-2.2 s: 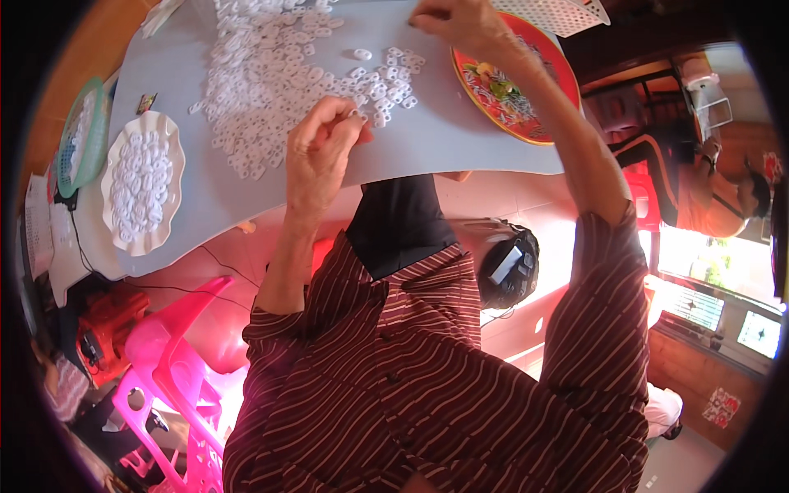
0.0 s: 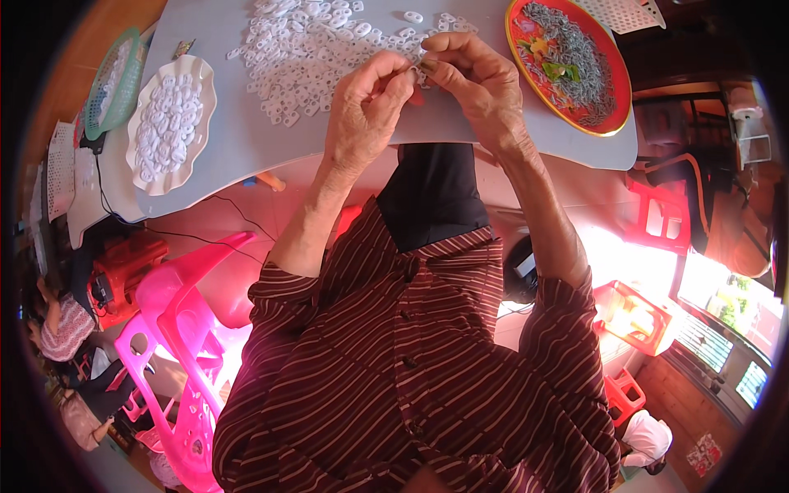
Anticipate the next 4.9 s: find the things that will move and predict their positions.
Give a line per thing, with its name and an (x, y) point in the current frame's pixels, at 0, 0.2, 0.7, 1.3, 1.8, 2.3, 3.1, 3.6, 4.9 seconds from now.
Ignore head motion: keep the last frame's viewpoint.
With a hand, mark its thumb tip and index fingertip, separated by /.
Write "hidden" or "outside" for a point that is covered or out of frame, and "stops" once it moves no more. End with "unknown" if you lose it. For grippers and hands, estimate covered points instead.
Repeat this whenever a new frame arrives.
small white plastic base piece: (417, 73) (417, 74) (416, 68) (422, 76) (423, 75) (417, 72) (420, 73) (418, 66) (438, 59)
left hand: (410, 74)/(412, 78) (414, 76)/(413, 78) (414, 74)/(413, 76) (418, 79)/(416, 80) (419, 80)/(419, 78) (411, 77)/(414, 78) (416, 80)/(419, 79) (409, 70)/(411, 68) (405, 14)/(415, 3)
right hand: (432, 66)/(426, 47) (433, 66)/(428, 58) (424, 63)/(425, 65) (434, 62)/(429, 69) (427, 66)/(426, 68) (429, 62)/(426, 68) (425, 63)/(423, 67) (433, 70)/(425, 62) (447, 60)/(440, 57)

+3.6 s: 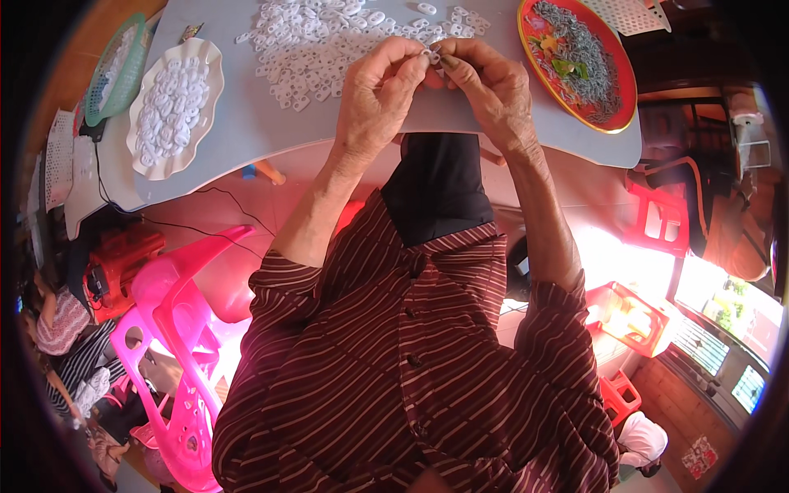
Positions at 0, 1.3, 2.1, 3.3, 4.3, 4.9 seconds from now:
small white plastic base piece: (433, 57) (453, 50) (458, 51) (452, 45) stops
left hand: (424, 60)/(425, 59) (419, 6)/outside (451, 26)/(459, 17) (440, 28)/(445, 22) (439, 35)/(440, 31) (442, 37)/(436, 43)
right hand: (447, 61)/(439, 53) (462, 52)/(454, 49) (477, 45)/(463, 37) (463, 52)/(470, 38) (452, 55)/(458, 35) (462, 53)/(463, 37)

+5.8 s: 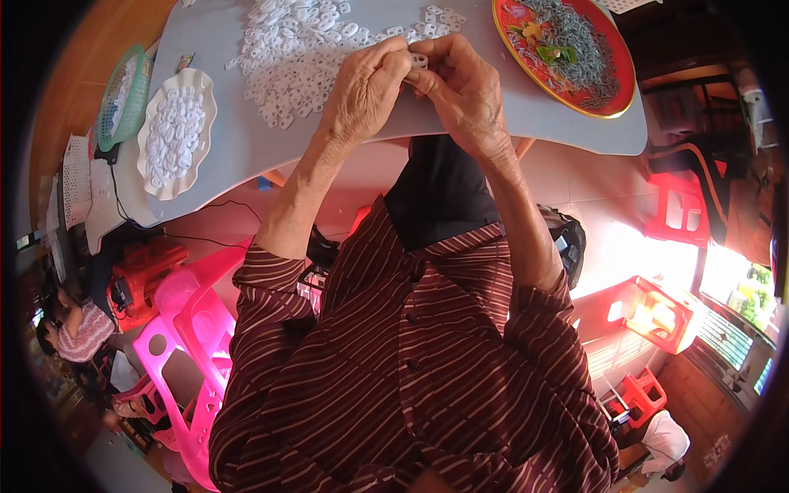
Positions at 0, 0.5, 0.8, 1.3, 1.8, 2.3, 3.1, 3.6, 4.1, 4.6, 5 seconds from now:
small white plastic base piece: hidden hidden hidden hidden hidden (397, 32) (409, 48) (410, 60) (412, 65) stops
left hand: (397, 60)/(397, 59) (402, 58)/(397, 70) (403, 51)/(405, 61) (400, 70)/(398, 92) (407, 70)/(412, 87) (406, 68)/(410, 83) (409, 55)/(420, 55) (411, 66)/(415, 70) (411, 73)/(415, 73) (415, 71)/(416, 76) (414, 74)/(420, 79)
right hand: (410, 74)/(417, 55) (413, 74)/(421, 62) (418, 62)/(412, 56) outside (406, 28)/(401, 21) (404, 27)/(396, 20) (421, 49)/(413, 46) (529, 9)/(527, 3) (534, 39)/(533, 36) (537, 21)/(531, 12) (536, 25)/(534, 21)

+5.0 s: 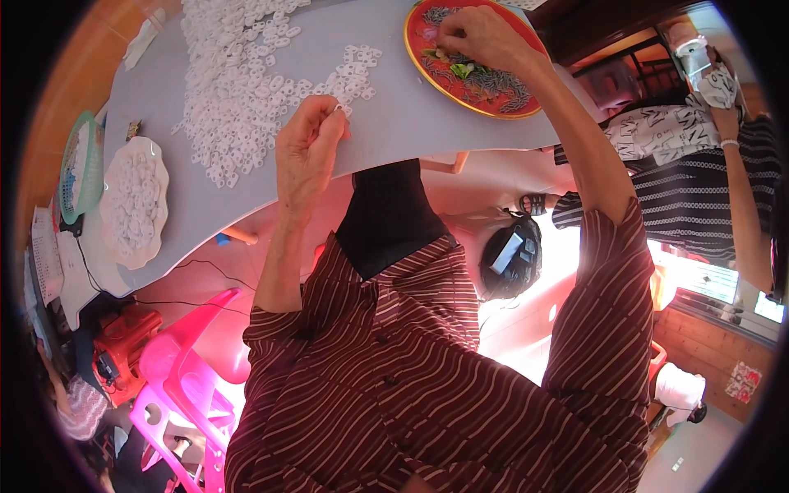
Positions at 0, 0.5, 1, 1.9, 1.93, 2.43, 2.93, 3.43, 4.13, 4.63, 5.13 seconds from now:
small white plastic base piece: (339, 107) (339, 110) (340, 109) (349, 117) (348, 117) (352, 112) (356, 111) (352, 109) (356, 107) (355, 108) (368, 97)
tiny metal spring: hidden hidden (427, 35) (355, 110) (354, 110) (353, 108) (356, 108) hidden hidden hidden hidden
white oval plastic cap: hidden hidden hidden hidden hidden hidden hidden hidden hidden (283, 68) (340, 81)
left hand: (338, 116)/(343, 120) (337, 115)/(339, 115) (338, 113)/(339, 112) (342, 117)/(341, 120) (342, 118)/(341, 120) (346, 119)/(346, 119) (355, 122)/(356, 117) (346, 118)/(347, 117) (295, 84)/(292, 78) (284, 74)/(285, 60) (331, 93)/(334, 80)
right hand: (448, 42)/(447, 38) (441, 48)/(441, 45) (439, 38)/(438, 32) (359, 107)/(356, 89) (360, 107)/(357, 87) (361, 109)/(360, 88) (359, 106)/(361, 110) (364, 99)/(360, 100) (362, 105)/(360, 101) (361, 108)/(358, 107) (374, 96)/(366, 95)

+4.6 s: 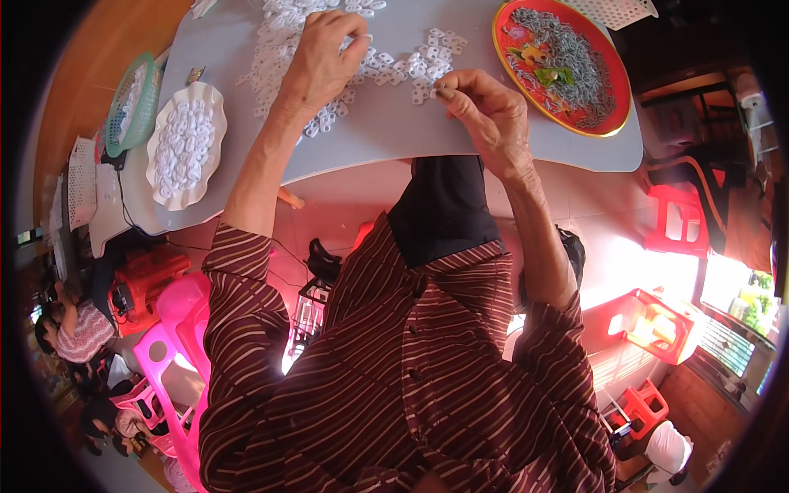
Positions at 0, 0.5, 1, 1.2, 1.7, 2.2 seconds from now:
small white plastic base piece: (438, 91) (452, 83) (452, 77) (450, 79) (443, 78) (442, 79)
white oval plastic cap: (366, 38) (426, 62) (441, 69) stops
left hand: (366, 44)/(369, 31) (415, 72)/(419, 59) (432, 77)/(434, 68) (430, 70)/(433, 63) (429, 56)/(437, 56) (437, 61)/(445, 59)
right hand: (444, 93)/(440, 91) (459, 83)/(450, 81) (464, 79)/(456, 72) (459, 82)/(452, 72) (451, 86)/(453, 63) (450, 89)/(455, 66)

